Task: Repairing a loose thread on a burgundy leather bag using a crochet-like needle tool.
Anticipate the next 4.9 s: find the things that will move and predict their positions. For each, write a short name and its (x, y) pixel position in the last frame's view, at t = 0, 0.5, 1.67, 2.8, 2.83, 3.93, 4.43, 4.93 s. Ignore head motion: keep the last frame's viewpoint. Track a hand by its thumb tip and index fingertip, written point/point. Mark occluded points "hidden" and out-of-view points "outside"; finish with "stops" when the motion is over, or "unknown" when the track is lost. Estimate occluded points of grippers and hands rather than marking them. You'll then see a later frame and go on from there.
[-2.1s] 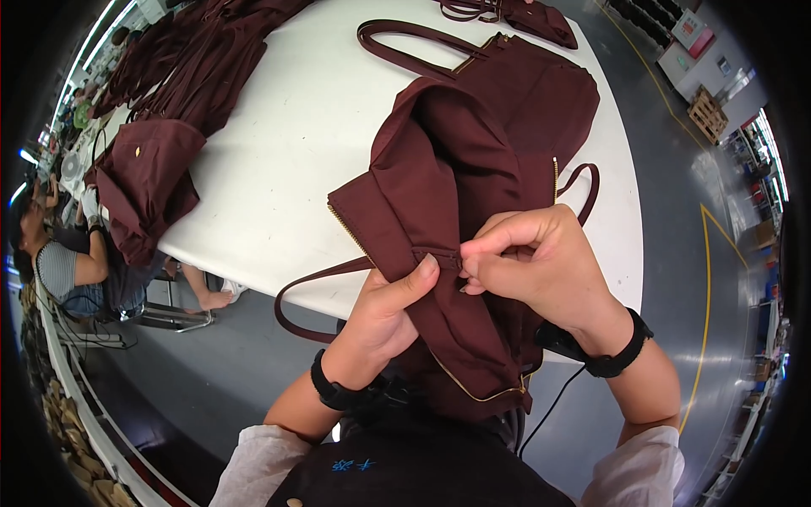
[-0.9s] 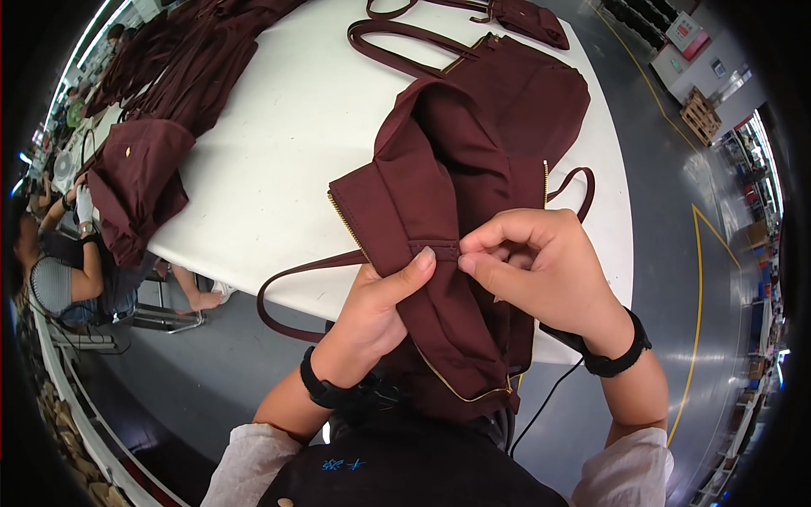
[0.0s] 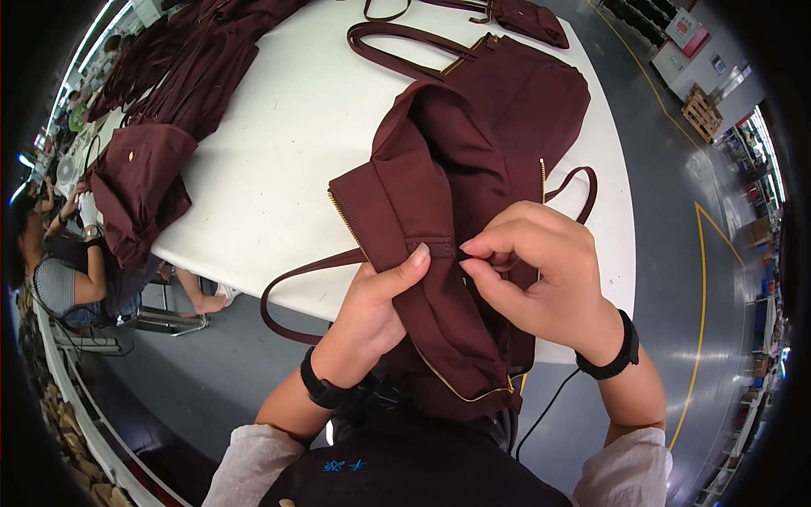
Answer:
right hand: (473, 263)/(478, 253) (464, 264)/(468, 257) (451, 265)/(463, 258) (459, 266)/(456, 258) (460, 267)/(457, 260) (476, 271)/(482, 271) (464, 259)/(469, 260) (458, 258)/(455, 260)

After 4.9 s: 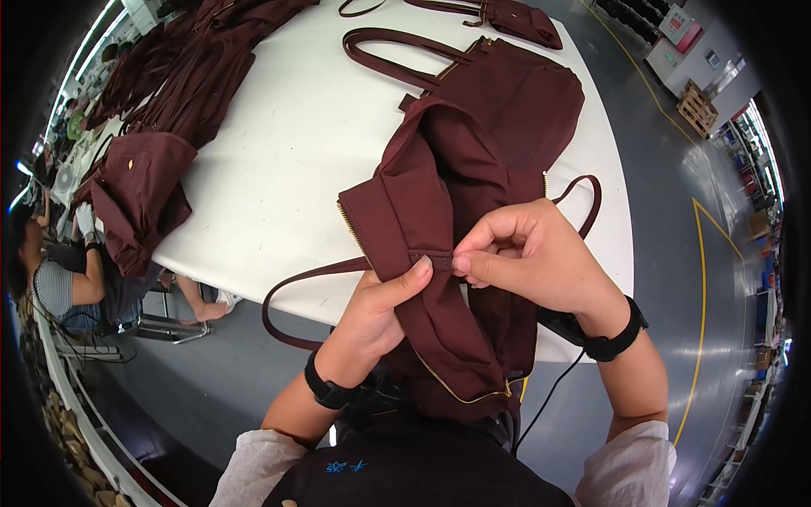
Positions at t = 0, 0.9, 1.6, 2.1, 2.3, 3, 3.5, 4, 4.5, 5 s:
burgundy bag with open gold zipper: (447, 251) (441, 251) (428, 242) (429, 243) (430, 243) (432, 245) stops
left hand: (419, 261)/(437, 235) (414, 264)/(437, 236) (400, 258)/(431, 237) (404, 254)/(434, 244) (407, 251)/(435, 245) (411, 255)/(437, 246) (406, 251)/(434, 241) stops
right hand: (461, 261)/(458, 263) (456, 275)/(460, 264) (450, 258)/(447, 250) (458, 265)/(451, 259) (461, 264)/(454, 259) (469, 264)/(486, 261) (459, 270)/(452, 259) (446, 273)/(453, 262) stops

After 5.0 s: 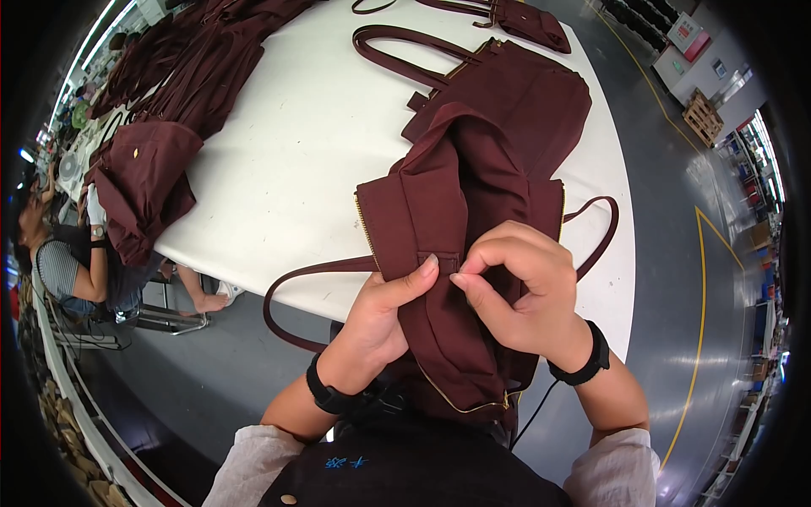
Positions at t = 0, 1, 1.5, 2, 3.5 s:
left hand: (425, 257)/(448, 236) (425, 259)/(445, 237) (422, 265)/(440, 238) (439, 282)/(447, 250) (423, 273)/(430, 235)
right hand: (460, 276)/(471, 271) (461, 271)/(472, 269) (468, 283)/(468, 277) (485, 282)/(481, 284) (471, 288)/(470, 291)

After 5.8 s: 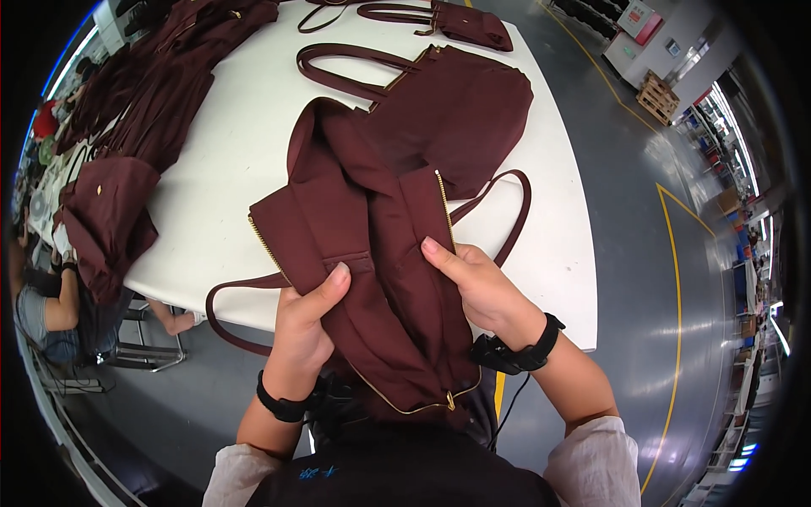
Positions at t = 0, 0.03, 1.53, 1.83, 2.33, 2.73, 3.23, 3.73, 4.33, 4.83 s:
burgundy bag with open gold zipper: (378, 264) (379, 264) (374, 324) (380, 322) (388, 328) (388, 327) (385, 326) stops
left hand: (340, 272)/(344, 240) (342, 274)/(345, 240) (381, 309)/(398, 280) (381, 298)/(384, 275) (386, 305)/(388, 285) (389, 303)/(389, 284) (383, 308)/(387, 287) (381, 306)/(387, 284) (383, 304)/(383, 287) (383, 304)/(380, 291)
right hand: (423, 238)/(402, 257) (423, 238)/(402, 257) (399, 283)/(395, 287) (431, 289)/(420, 290) (425, 297)/(426, 294) (427, 289)/(425, 285) (416, 296)/(408, 285) (413, 302)/(402, 290) (412, 297)/(400, 286) (409, 305)/(398, 290)

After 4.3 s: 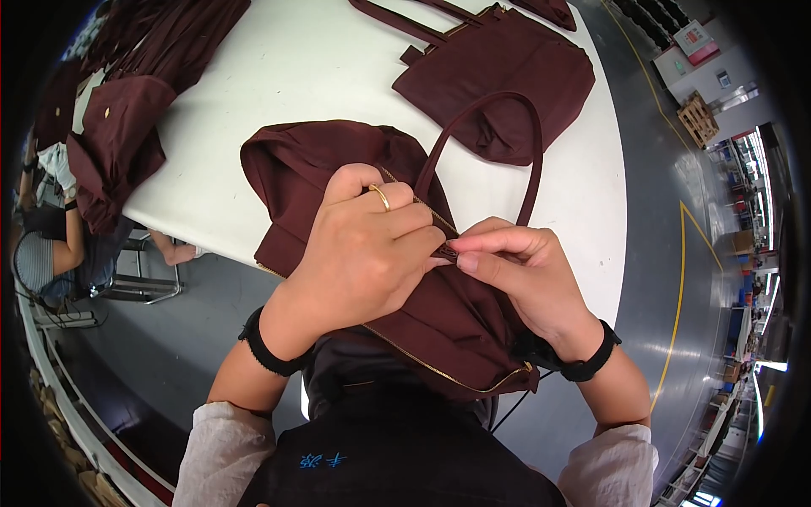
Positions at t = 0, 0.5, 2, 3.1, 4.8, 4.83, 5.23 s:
burgundy bag with open gold zipper: (418, 286) (417, 288) (421, 271) (413, 267) (436, 276) (436, 279) (431, 290)
left hand: (423, 262)/(431, 243) (424, 262)/(427, 247) (429, 251)/(435, 235) (452, 236)/(446, 220) (431, 212)/(432, 200) (432, 214)/(432, 201) (430, 223)/(427, 208)
right hand: (462, 260)/(450, 245) (457, 268)/(447, 248) (519, 431)/(515, 426) (446, 307)/(436, 306) (466, 426)/(462, 416) (467, 428)/(463, 416) (467, 436)/(464, 416)

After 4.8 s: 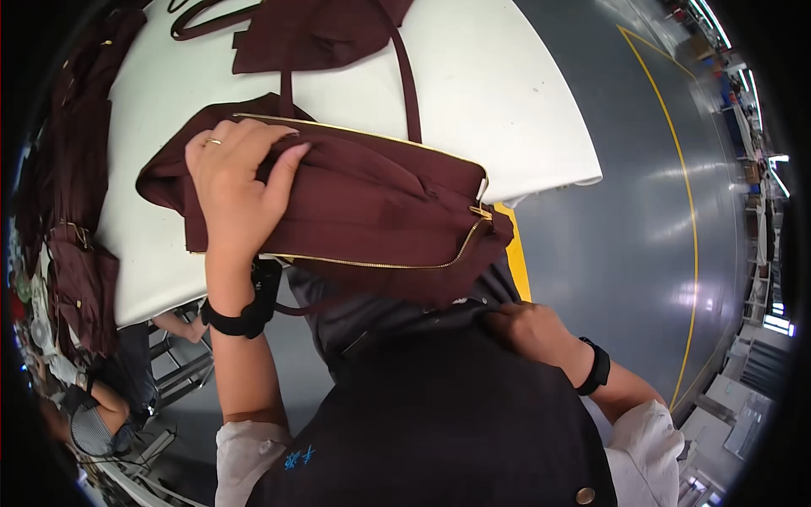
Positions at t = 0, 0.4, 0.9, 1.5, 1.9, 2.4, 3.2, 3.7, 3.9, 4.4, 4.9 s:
burgundy bag with open gold zipper: (345, 200) (348, 214) (352, 207) (346, 212) (323, 208) (308, 200) (291, 183) (289, 186) stops
pink-handled needle tool: hidden hidden hidden hidden (466, 337) (449, 182) (369, 147) (363, 157) (363, 157) (354, 157) (371, 153)
left hand: (300, 146)/(290, 135) (301, 155)/(288, 144) (295, 152)/(283, 139) (293, 151)/(284, 138) (307, 157)/(292, 148) (313, 158)/(293, 147) (322, 168)/(299, 155) (322, 168)/(298, 157) (324, 167)/(299, 158) (327, 169)/(302, 157) (327, 173)/(301, 158)
right hand: (500, 334)/(490, 324) (500, 344)/(486, 323) (499, 398)/(474, 346) (467, 346)/(442, 329) (477, 334)/(467, 328) (491, 173)/(508, 155) (379, 156)/(364, 135) (382, 168)/(361, 144) (383, 170)/(361, 145) (382, 170)/(352, 147) (376, 159)/(367, 150)

